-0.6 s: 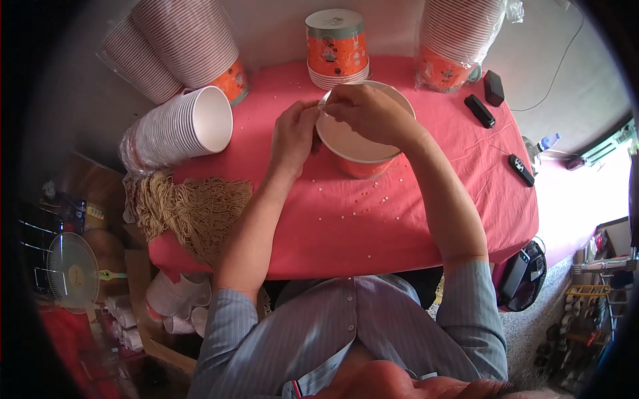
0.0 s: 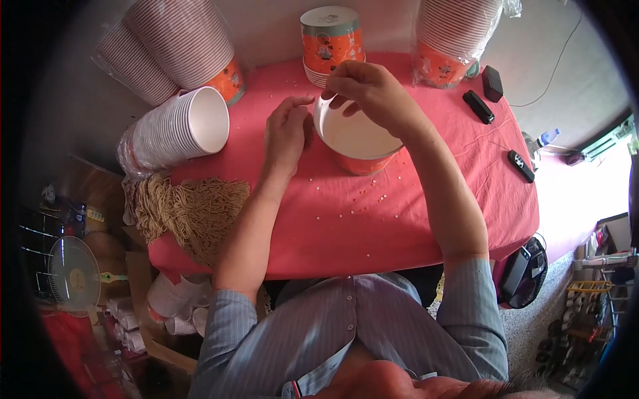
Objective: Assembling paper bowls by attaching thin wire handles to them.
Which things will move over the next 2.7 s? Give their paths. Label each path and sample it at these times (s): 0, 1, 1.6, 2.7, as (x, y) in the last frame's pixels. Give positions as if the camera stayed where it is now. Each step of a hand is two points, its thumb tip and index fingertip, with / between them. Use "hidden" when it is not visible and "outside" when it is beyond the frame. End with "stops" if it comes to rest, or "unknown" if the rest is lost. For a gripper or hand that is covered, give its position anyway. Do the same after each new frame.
orange paper bowl with white interior: (359, 129) (359, 129) (359, 129) (351, 93)
thin beige handle cord: (319, 99) (318, 100) (325, 99) (304, 89)
left hand: (302, 107)/(313, 102) (304, 101)/(307, 96) (300, 98)/(298, 94) (302, 101)/(293, 119)
right hand: (332, 82)/(328, 91) (336, 103)/(334, 93) (333, 98)/(334, 101) (314, 91)/(313, 96)

